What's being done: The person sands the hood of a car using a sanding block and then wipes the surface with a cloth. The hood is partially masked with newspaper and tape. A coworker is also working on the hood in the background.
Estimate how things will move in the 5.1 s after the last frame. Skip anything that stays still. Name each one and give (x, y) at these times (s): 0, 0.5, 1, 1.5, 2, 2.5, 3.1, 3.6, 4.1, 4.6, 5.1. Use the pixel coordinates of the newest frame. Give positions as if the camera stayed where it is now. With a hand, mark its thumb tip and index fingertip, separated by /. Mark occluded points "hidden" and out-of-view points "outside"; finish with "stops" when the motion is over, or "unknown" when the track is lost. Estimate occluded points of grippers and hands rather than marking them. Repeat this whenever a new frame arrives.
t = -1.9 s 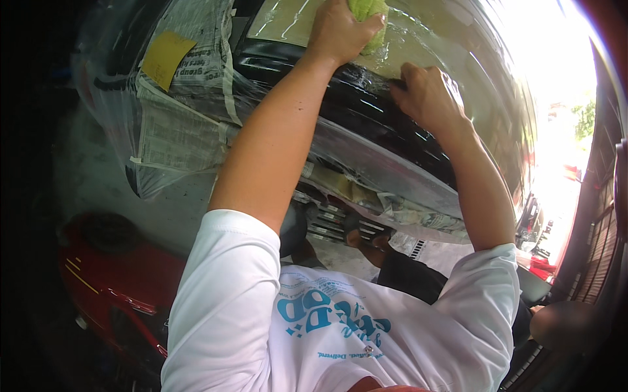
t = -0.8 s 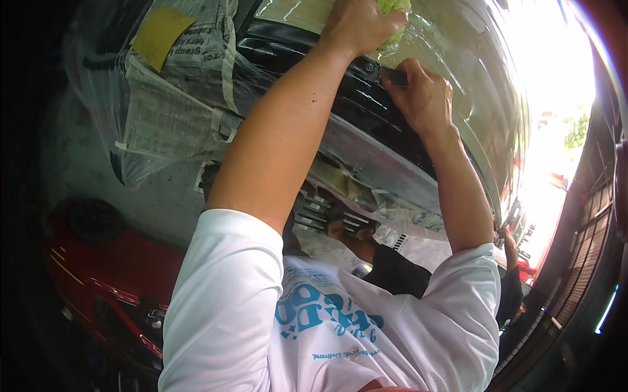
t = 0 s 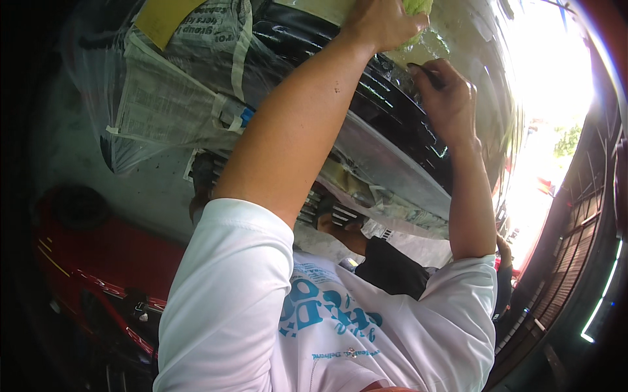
black sanding block: (430, 76) (406, 80) (404, 67) (423, 81) (406, 76) (411, 80) (414, 80) (432, 76) (402, 74) (422, 88) (454, 91)
right hand: (415, 72)/(424, 75) (406, 83)/(412, 74) (407, 74)/(411, 59) (411, 81)/(422, 74) (399, 80)/(414, 75) (403, 81)/(416, 80) (406, 84)/(418, 83) (414, 80)/(422, 79) (396, 80)/(413, 78) (407, 84)/(423, 85) (444, 87)/(451, 91)

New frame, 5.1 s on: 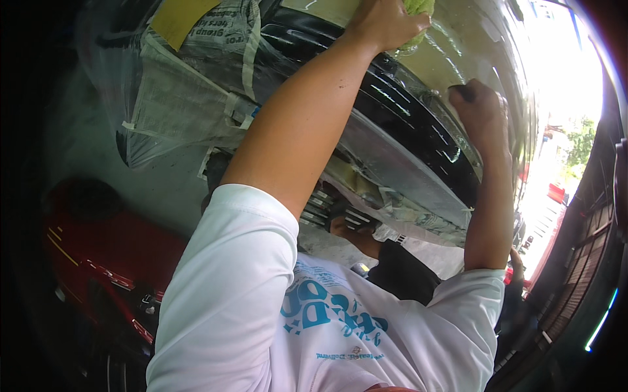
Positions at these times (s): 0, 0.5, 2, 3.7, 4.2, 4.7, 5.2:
lime green cloth: (416, 13) (416, 18) (418, 20) (407, 20) (408, 10) (410, 10) (404, 7)
black sanding block: (462, 93) (434, 102) (432, 108) (424, 104) (428, 106) (409, 90) (425, 103)
right hand: (452, 89)/(460, 93) (432, 102)/(436, 93) (435, 116)/(433, 98) (432, 113)/(433, 100) (430, 108)/(432, 100) (420, 100)/(420, 86) (431, 108)/(431, 95)

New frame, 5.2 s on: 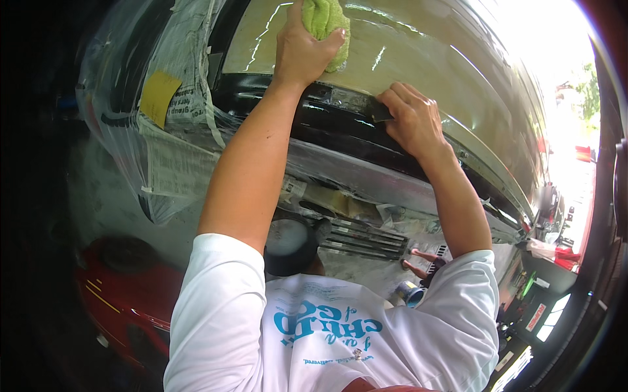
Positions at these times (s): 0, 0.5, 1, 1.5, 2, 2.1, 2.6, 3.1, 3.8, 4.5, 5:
lime green cloth: (326, 28) (326, 30) (329, 28) (327, 29) (322, 27) (325, 28) (380, 39) (446, 93) (425, 86) (417, 79) (418, 77)
black sanding block: (382, 111) (397, 117) (413, 128) (428, 131) (425, 128) (456, 149) (459, 289) (448, 254) (424, 271) (426, 283) (417, 304)
left hand: (346, 32)/(309, 5) (339, 32)/(310, 5) (338, 31)/(309, 4) (338, 32)/(305, 4) (331, 29)/(300, 4) (330, 29)/(301, 4) (384, 43)/(363, 17) (435, 106)/(434, 82) (418, 104)/(408, 77) (404, 99)/(396, 72) (406, 93)/(398, 69)
right hand: (391, 113)/(384, 101) (402, 117)/(398, 108) (419, 135)/(416, 119) (424, 134)/(431, 124) (424, 136)/(433, 123) (455, 148)/(462, 140) (465, 277)/(464, 280) (452, 247)/(448, 248) (429, 263)/(426, 264) (431, 276)/(429, 277) (423, 299)/(421, 301)

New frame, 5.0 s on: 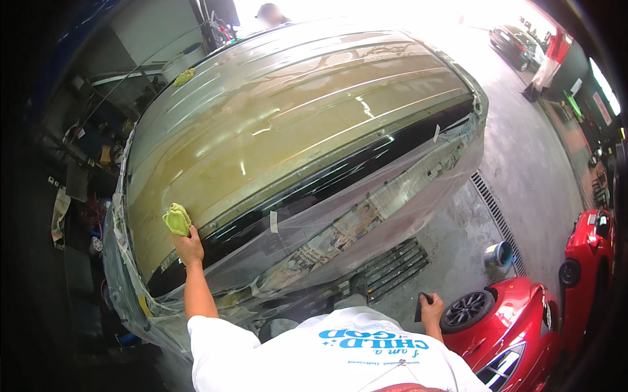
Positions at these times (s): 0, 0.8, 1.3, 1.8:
lime green cloth: (178, 220) (178, 219) (191, 212) (188, 222)
black sanding block: (422, 306) (451, 289) (448, 275) (451, 274)
left hand: (190, 227)/(178, 223) (194, 225)/(179, 223) (198, 205)/(186, 200) (387, 246)/(383, 232)
right hand: (422, 297)/(426, 298) (447, 292)/(452, 289) (446, 271)/(449, 269) (449, 273)/(452, 270)

